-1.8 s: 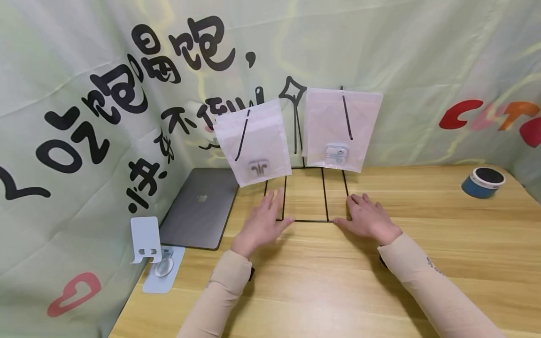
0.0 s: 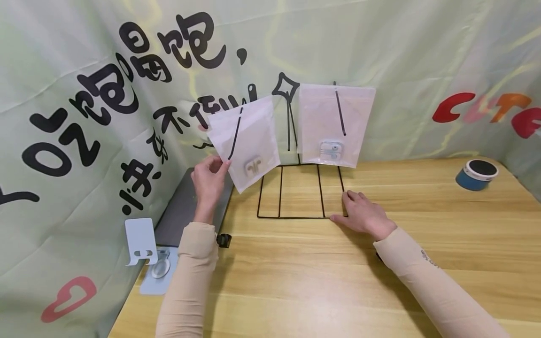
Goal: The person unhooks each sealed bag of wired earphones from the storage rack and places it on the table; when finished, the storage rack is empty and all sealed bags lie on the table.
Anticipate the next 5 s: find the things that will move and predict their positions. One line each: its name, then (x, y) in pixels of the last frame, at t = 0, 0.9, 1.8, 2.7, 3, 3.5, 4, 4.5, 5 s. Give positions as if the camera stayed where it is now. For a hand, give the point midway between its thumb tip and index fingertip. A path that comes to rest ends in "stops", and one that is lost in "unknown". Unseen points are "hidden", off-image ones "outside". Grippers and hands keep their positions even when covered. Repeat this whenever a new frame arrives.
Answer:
white sealed bag of earphones: (249, 144) (242, 172) (237, 202) (255, 254) (261, 265) (259, 274) (255, 273) stops
left hand: (231, 161) (225, 181) (219, 213) (228, 254) (232, 259) stops

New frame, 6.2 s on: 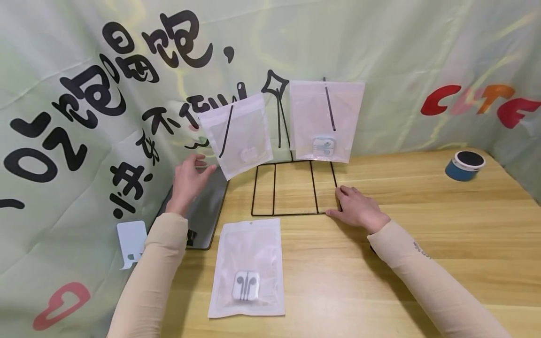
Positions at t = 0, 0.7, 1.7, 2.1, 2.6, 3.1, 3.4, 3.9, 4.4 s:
white sealed bag with white earphone case: (238, 135) (238, 136) (237, 154) (238, 167) (236, 180) (234, 194) (232, 202) (260, 223) (296, 252)
left hand: (213, 161) (226, 154) (226, 173) (226, 187) (225, 203) (221, 217) (218, 224) (242, 241) (274, 264)

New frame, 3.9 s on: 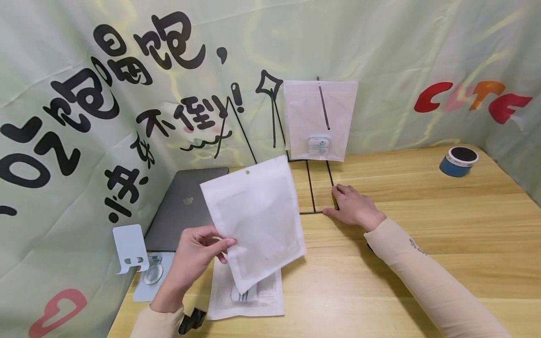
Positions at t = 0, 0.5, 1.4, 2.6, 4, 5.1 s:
white sealed bag with white earphone case: (256, 223) (293, 251) (317, 278) (322, 264) stops
left hand: (238, 242) (271, 264) (285, 280) (294, 273) (269, 206) (263, 204)

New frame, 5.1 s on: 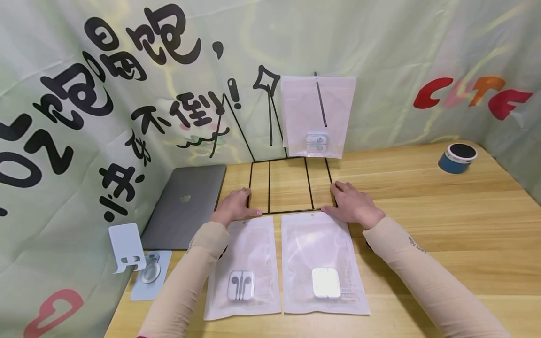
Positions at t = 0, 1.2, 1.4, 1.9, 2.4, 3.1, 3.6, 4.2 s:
white sealed bag of earphones: (317, 116) (317, 116) (317, 117) (318, 118) (319, 120) (324, 131) (326, 142) (324, 151)
right hand: (332, 196) (350, 142) (349, 133) (345, 130) (345, 132) (349, 144) (351, 155) (351, 170)

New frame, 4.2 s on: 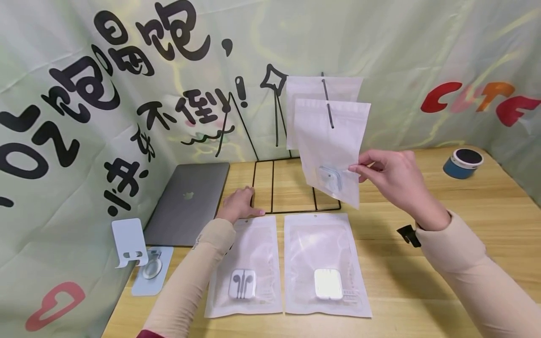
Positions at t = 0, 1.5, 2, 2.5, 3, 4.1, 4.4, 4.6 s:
white sealed bag of earphones: (331, 152) (360, 182) (393, 183) (397, 175) (391, 182) (380, 182) (380, 182) (374, 182)
right hand: (359, 171) (410, 206) (439, 192) (432, 169) (419, 171) (413, 178) stops

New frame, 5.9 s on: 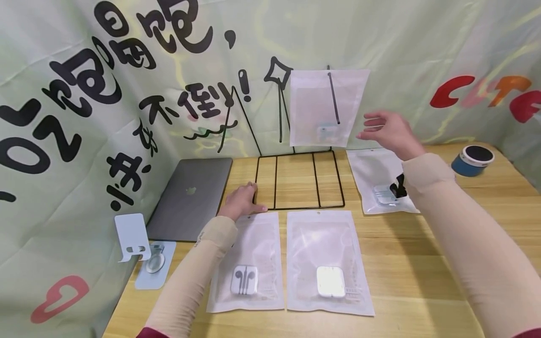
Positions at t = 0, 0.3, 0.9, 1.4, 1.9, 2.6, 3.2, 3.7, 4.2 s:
white sealed bag of earphones: (328, 108) (328, 108) (329, 109) (330, 112) (334, 119) (339, 137) (342, 149) (347, 163) (357, 177)
right hand: (365, 124) (357, 120) (355, 126) (357, 127) (365, 137) (373, 154) (382, 168) (391, 183) (409, 199)

